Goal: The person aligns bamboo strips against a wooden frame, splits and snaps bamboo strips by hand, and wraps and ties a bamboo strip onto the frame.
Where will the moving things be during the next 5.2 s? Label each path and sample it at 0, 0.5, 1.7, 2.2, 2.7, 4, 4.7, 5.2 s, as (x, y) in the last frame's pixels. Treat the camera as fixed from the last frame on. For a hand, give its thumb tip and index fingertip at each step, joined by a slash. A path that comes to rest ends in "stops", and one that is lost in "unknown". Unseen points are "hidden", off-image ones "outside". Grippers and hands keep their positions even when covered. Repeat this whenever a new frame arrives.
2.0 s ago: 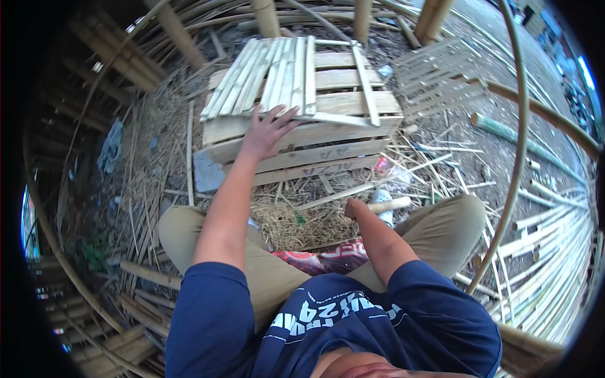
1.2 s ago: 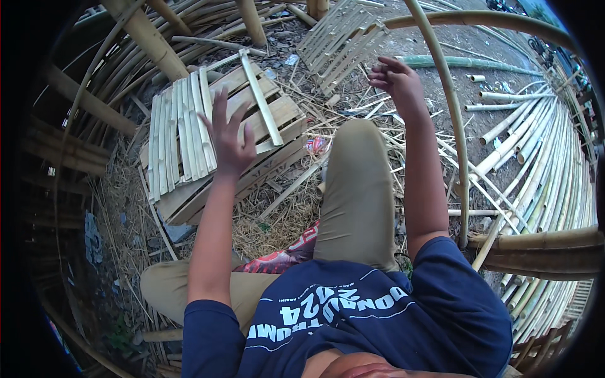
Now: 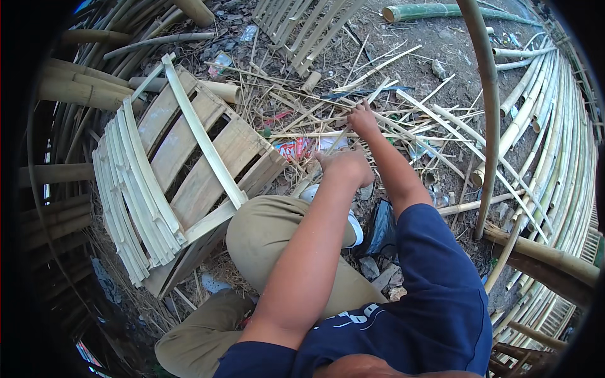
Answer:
thin bamboo strip: (392, 123) (410, 131) (434, 115) (446, 169) (431, 184) (167, 145) (119, 194) (147, 170)
left hand: (363, 167)/(354, 145) (366, 171)/(359, 146) (373, 167)/(360, 146) (368, 162)/(357, 142) (368, 160)/(355, 137) (85, 209)/(81, 192) (158, 252)/(139, 223) (165, 254)/(156, 235)
right hand: (352, 123)/(351, 121) (396, 114)/(401, 107) (430, 114)/(434, 109) (399, 103)/(404, 108) (420, 144)/(422, 145) (350, 160)/(346, 148) (170, 188)/(159, 177) (194, 223)/(196, 212)

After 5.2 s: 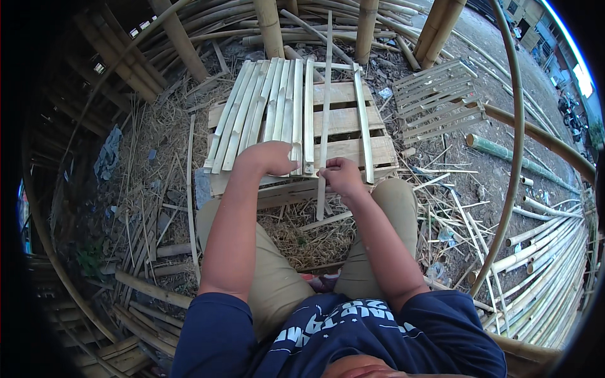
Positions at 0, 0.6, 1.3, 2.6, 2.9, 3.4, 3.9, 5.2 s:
thin bamboo strip: (326, 113) (315, 131) (316, 135) (324, 130) (382, 98) (403, 113) (404, 109) (433, 143)
left hand: (299, 165)/(287, 151) (309, 199)/(304, 201) (319, 208)/(314, 203) (315, 203)/(319, 195) (310, 179)/(312, 192) (310, 174)/(306, 184) (316, 168)/(313, 182) (361, 179)/(362, 183)
right hand: (321, 169)/(323, 165) (313, 185)/(316, 182) (312, 184)/(316, 183) (316, 168)/(317, 170) (315, 161)/(312, 162) (310, 166)/(308, 169) (316, 159)/(315, 167) (423, 234)/(422, 235)

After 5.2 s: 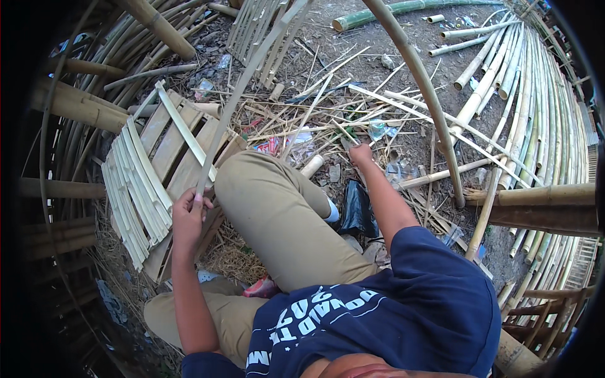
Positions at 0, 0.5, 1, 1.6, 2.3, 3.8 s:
thin bamboo strip: (240, 87) (250, 73) (258, 106) (229, 105) hidden hidden
long wide bamboo strip: (446, 130) (446, 130) (438, 128) (405, 102) (340, 109) (181, 276)
left hand: (200, 192)/(209, 190) (202, 181)/(205, 171) (163, 203)/(166, 192) (192, 143)/(184, 121) (221, 131)/(233, 101) (144, 346)/(139, 337)
right hand: (351, 148)/(352, 150) (390, 121)/(396, 110) (391, 115)/(394, 108) (342, 96)/(337, 86) (261, 127)/(256, 119) (247, 131)/(259, 118)

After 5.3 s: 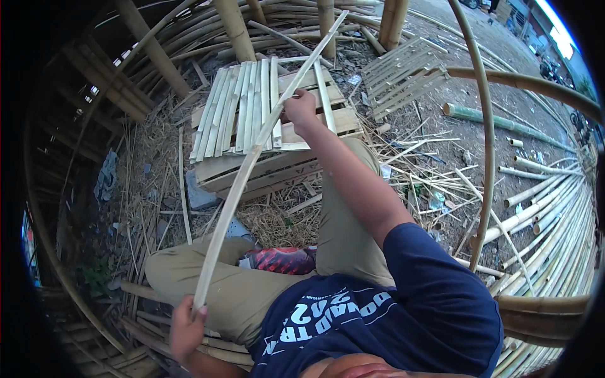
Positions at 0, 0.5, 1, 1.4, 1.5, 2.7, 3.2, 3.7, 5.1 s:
long wide bamboo strip: (255, 151) (256, 145) (322, 154) (384, 168) (396, 169) (416, 169) (421, 172) (440, 175) (460, 142)
left hand: (202, 308)/(196, 302) (185, 310)/(174, 303) (117, 315)/(114, 313) (163, 233)/(159, 219) (188, 211)/(184, 195) (241, 185)/(235, 160) (265, 211)/(263, 190) (409, 193)/(411, 179) (379, 183)/(373, 173)
right hand: (283, 103)/(291, 91) (286, 101)/(296, 92) (318, 154)/(329, 144) (396, 155)/(399, 149) (403, 160)/(402, 157) (383, 164)/(374, 162) (393, 159)/(388, 159) (399, 169)/(399, 167) (372, 174)/(372, 177)

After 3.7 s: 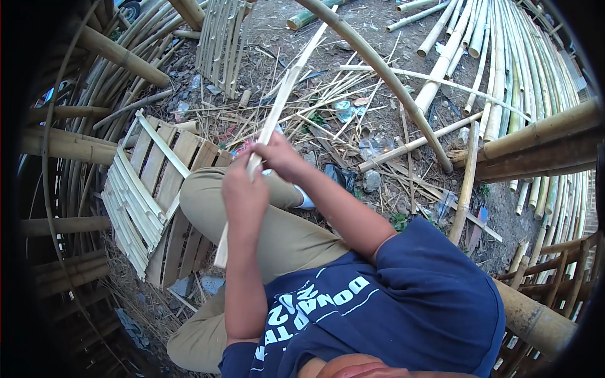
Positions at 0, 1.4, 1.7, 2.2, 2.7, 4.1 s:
long wide bamboo strip: (269, 128) (339, 89) stops
tapered bamboo strip with frayed node: hidden (274, 116) (272, 119) (285, 110) (286, 86) (256, 90)
left hand: (261, 171)/(253, 155) (257, 164)/(250, 157) (259, 163)/(252, 156) (260, 162)/(255, 155) (259, 161)/(251, 155) (230, 143)/(214, 134)
right hand: (251, 144)/(254, 139) (268, 143)/(272, 144) (263, 144)/(266, 144) (274, 133)/(277, 133) (276, 91)/(279, 90) (250, 111)/(256, 105)

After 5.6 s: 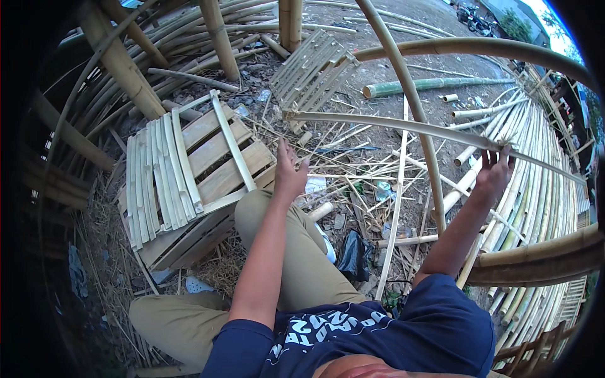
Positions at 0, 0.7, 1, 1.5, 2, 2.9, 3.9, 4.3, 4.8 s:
tapered bamboo strip with frayed node: (440, 131) (240, 147) (157, 140) (150, 179) (199, 138) (166, 185) (176, 186) (181, 194) (185, 180)
left hand: (303, 160)/(278, 139) (111, 195)/(108, 192) (86, 249)/(84, 250) (97, 270)/(97, 269) (117, 301)/(104, 296) (130, 280)/(129, 271) (126, 262)/(140, 267) (163, 283)/(167, 285) (206, 253)/(210, 262)
right hand: (504, 144)/(506, 143) (353, 114)/(359, 105) (195, 93)/(202, 91) (201, 114)/(207, 113) (233, 91)/(238, 85) (214, 105)/(216, 102) (220, 98)/(222, 98) (220, 96)/(223, 97) (197, 156)/(209, 156)

